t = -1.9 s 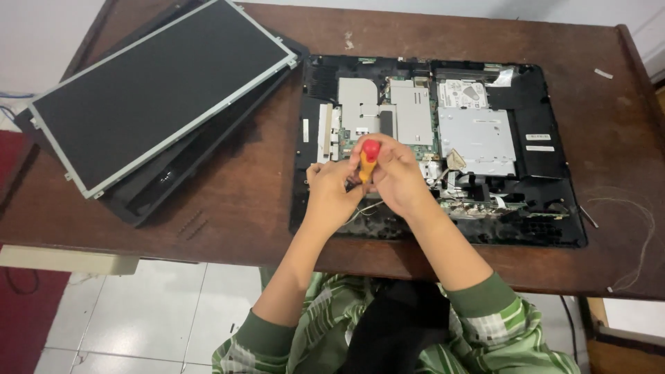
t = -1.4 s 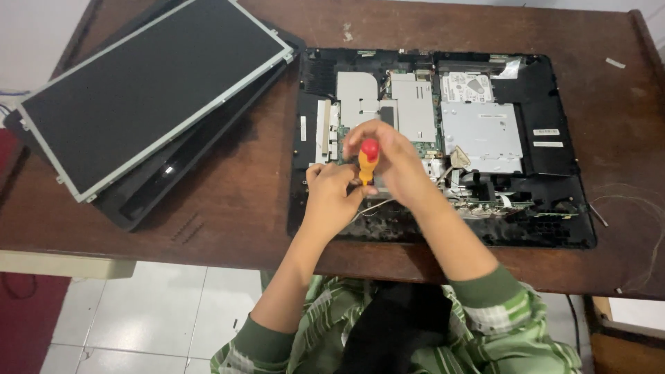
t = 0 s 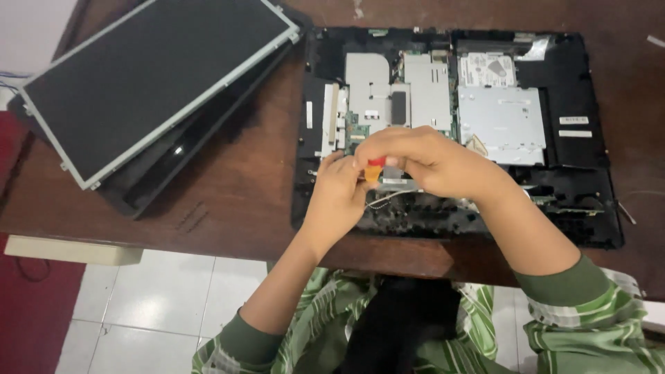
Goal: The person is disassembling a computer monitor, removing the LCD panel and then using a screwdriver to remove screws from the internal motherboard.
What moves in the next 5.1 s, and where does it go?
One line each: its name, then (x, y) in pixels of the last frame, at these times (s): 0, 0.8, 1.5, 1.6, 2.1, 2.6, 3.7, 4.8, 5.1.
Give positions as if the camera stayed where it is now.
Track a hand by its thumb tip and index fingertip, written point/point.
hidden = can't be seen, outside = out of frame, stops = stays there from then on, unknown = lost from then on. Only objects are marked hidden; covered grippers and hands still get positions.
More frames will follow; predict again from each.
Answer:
yellow screwdriver with red cap: (372, 172) (377, 168) (372, 165) (372, 161) (376, 157) (374, 163) (363, 163) (377, 160) (370, 158)
left hand: (379, 183)/(368, 173) (374, 184)/(371, 178) (373, 188)/(364, 182) (373, 188)/(365, 181) (368, 187)/(365, 182) (363, 189)/(364, 181) (367, 190)/(366, 176) (369, 191)/(365, 179) (363, 188)/(364, 177)
right hand: (397, 150)/(352, 157) (385, 167)/(367, 127) (376, 173)/(367, 159) (371, 178)/(363, 159) (369, 178)/(365, 158) (363, 183)/(364, 168) (364, 192)/(365, 166) (364, 183)/(366, 168) (361, 184)/(361, 162)

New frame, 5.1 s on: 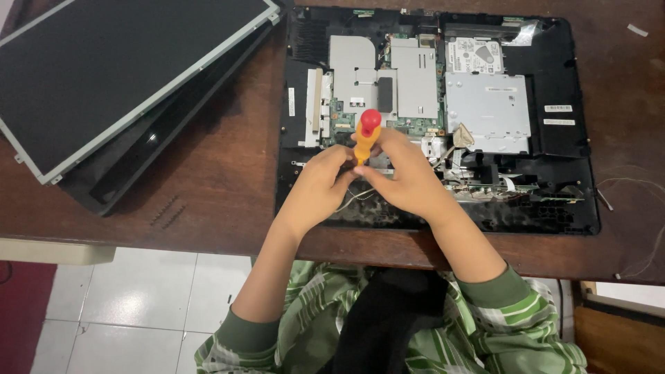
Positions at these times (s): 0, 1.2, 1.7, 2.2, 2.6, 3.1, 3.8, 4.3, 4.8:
yellow screwdriver with red cap: (365, 141) (368, 151) (373, 150) (371, 143) (369, 145) (376, 149) (376, 146) (367, 153) (360, 146)
left hand: (357, 173)/(358, 161) (359, 176)/(357, 164) (360, 174)/(357, 165) (357, 173)/(356, 166) (356, 177)/(357, 167) (356, 177)/(356, 170) (358, 174)/(354, 174) (355, 176)/(354, 173) (352, 175)/(354, 167)
right hand: (355, 169)/(356, 145) (356, 172)/(359, 148) (354, 174)/(356, 149) (361, 170)/(354, 130) (359, 167)/(358, 147) (357, 175)/(355, 146) (355, 175)/(363, 131) (355, 175)/(349, 144) (362, 168)/(352, 148)

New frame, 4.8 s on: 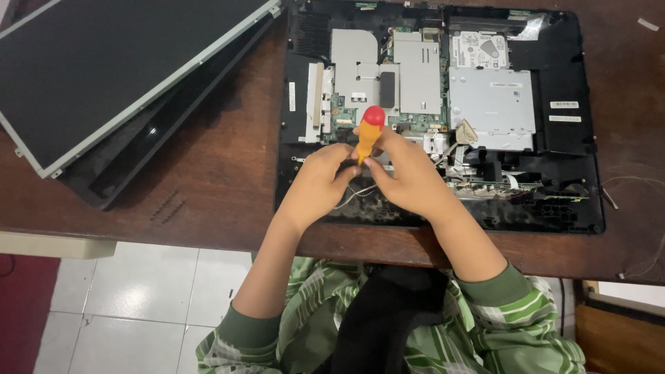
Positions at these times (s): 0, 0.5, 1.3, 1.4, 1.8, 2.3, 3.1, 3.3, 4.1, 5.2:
yellow screwdriver with red cap: (367, 138) (372, 140) (365, 138) (366, 140) (370, 142) (372, 150) (372, 132) (374, 130) (403, 112) (429, 112)
left hand: (357, 168)/(359, 160) (363, 170)/(360, 157) (358, 170)/(356, 158) (360, 172)/(356, 159) (361, 167)/(356, 159) (358, 168)/(356, 161) (359, 167)/(359, 162) (356, 166)/(359, 160) (358, 176)/(362, 156) (336, 193)/(338, 196)
right hand: (368, 161)/(358, 139) (365, 160)/(357, 131) (356, 168)/(358, 144) (359, 164)/(357, 144) (357, 170)/(353, 143) (357, 170)/(352, 150) (364, 158)/(368, 140) (364, 158)/(368, 139) (378, 136)/(389, 122) (396, 128)/(419, 112)

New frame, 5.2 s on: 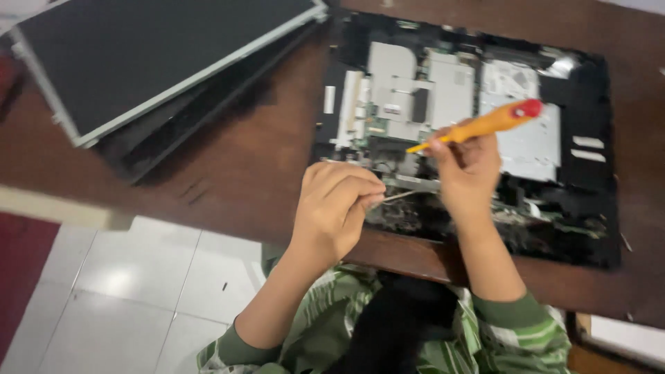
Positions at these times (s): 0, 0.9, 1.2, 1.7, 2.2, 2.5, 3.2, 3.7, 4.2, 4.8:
yellow screwdriver with red cap: (468, 130) (461, 139) (463, 142) (460, 144) (458, 144) (459, 144) (465, 141) (468, 137) (475, 150) (475, 159)
left hand: (380, 190)/(382, 192) (231, 185)/(229, 183) (229, 184)/(230, 183) (185, 177)/(198, 170) (220, 184)/(223, 185) (219, 183)/(223, 186) (203, 196)/(214, 191) (324, 235)/(325, 235) (368, 219)/(380, 212) (428, 229)/(430, 194)
right hand: (433, 141)/(458, 129) (440, 145)/(459, 131) (441, 147)/(462, 135) (439, 149)/(458, 136) (434, 149)/(455, 138) (435, 149)/(456, 138) (442, 146)/(462, 135) (444, 145)/(460, 126) (440, 156)/(450, 150) (453, 168)/(452, 166)

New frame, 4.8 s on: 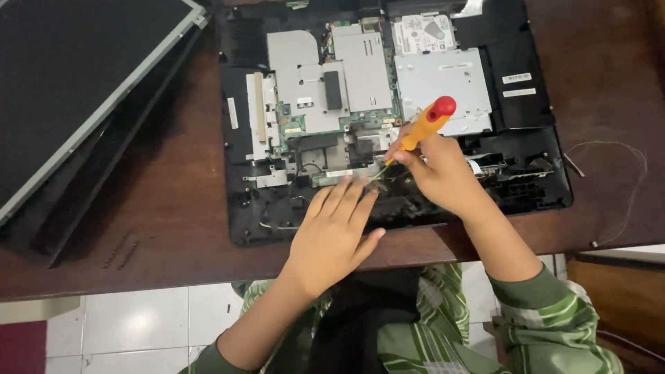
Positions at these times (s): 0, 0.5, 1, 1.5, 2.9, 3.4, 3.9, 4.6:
yellow screwdriver with red cap: (415, 136) (416, 134) (398, 131) (394, 132) (388, 128) (381, 132) (395, 132) (398, 126)
left hand: (382, 228)/(374, 190) (381, 232)/(378, 200) (402, 151)/(416, 81) (423, 140)/(409, 113) (397, 140)/(408, 101) (417, 144)/(377, 117) (403, 139)/(416, 121) (404, 142)/(383, 124)
right hand: (394, 153)/(393, 150) (393, 151)/(391, 149) (409, 162)/(390, 158) (398, 167)/(393, 166) (384, 170)/(381, 163) (382, 167)/(395, 162) (393, 159)/(390, 163) (394, 147)/(401, 83)

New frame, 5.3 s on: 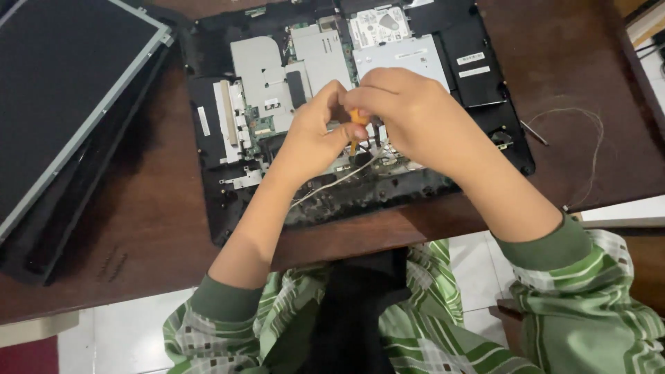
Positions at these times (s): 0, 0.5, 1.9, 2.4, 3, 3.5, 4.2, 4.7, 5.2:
yellow screwdriver with red cap: (357, 121) (349, 128) (349, 128) (355, 122) (356, 117) (355, 120) (360, 129) (370, 132) (356, 126)
left hand: (367, 134)/(350, 115) (355, 144)/(341, 113) (349, 155)/(337, 149) (352, 156)/(341, 145) (346, 156)/(341, 127) (348, 158)/(344, 132) (350, 160)/(345, 136) (347, 159)/(344, 131) (346, 160)/(343, 144)
right hand: (381, 118)/(350, 103) (350, 146)/(344, 145) (351, 142)/(341, 140) (344, 150)/(344, 124) (347, 141)/(345, 135) (346, 148)/(344, 137) (343, 155)/(342, 141) (356, 149)/(341, 145) (343, 157)/(342, 141)

